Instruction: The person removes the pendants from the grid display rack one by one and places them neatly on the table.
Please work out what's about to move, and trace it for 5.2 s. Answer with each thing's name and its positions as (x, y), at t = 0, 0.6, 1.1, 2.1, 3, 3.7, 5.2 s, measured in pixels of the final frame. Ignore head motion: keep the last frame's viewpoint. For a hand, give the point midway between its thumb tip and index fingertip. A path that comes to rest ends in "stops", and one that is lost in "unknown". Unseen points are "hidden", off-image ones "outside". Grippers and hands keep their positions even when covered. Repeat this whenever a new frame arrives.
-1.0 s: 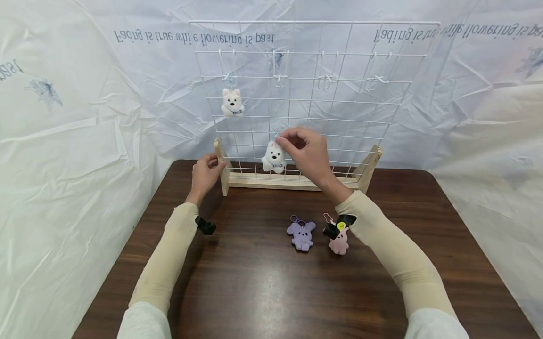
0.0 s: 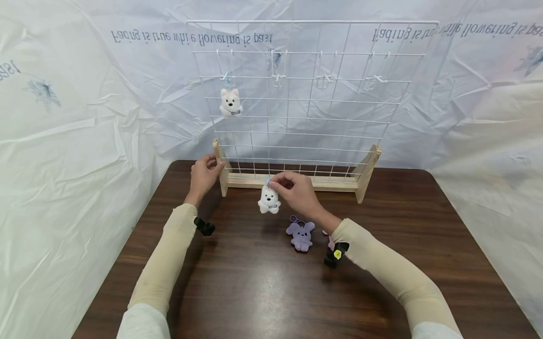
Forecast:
white plush dog pendant: (269, 200) (266, 223) (267, 234) stops
right hand: (270, 185) (265, 209) (265, 220) (264, 225) (264, 221) (263, 188) (239, 94)

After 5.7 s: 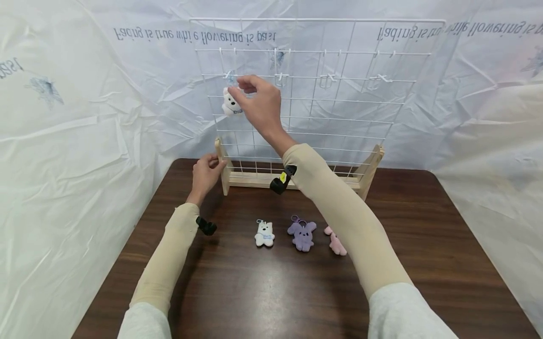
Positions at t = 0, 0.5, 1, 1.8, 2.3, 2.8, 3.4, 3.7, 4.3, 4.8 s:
white plush dog pendant: (232, 102) (228, 102) (229, 103) (230, 103) (230, 102) (226, 104) (226, 115) (232, 125) (236, 152) (241, 173)
right hand: (233, 81) (229, 83) (228, 83) (231, 81) (232, 79) (228, 84) (228, 93) (234, 104) (237, 135) (241, 160)

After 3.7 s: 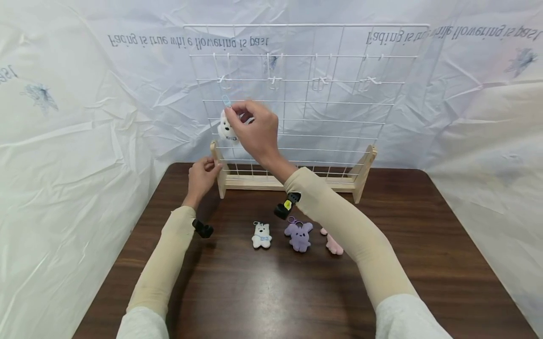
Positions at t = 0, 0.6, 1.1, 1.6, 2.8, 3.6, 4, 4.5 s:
white plush dog pendant: (227, 128) (232, 155) (236, 175) (238, 191) (238, 224) (236, 232) stops
right hand: (229, 107) (232, 138) (236, 162) (238, 178) (235, 212) (233, 221) (235, 218) (236, 218)

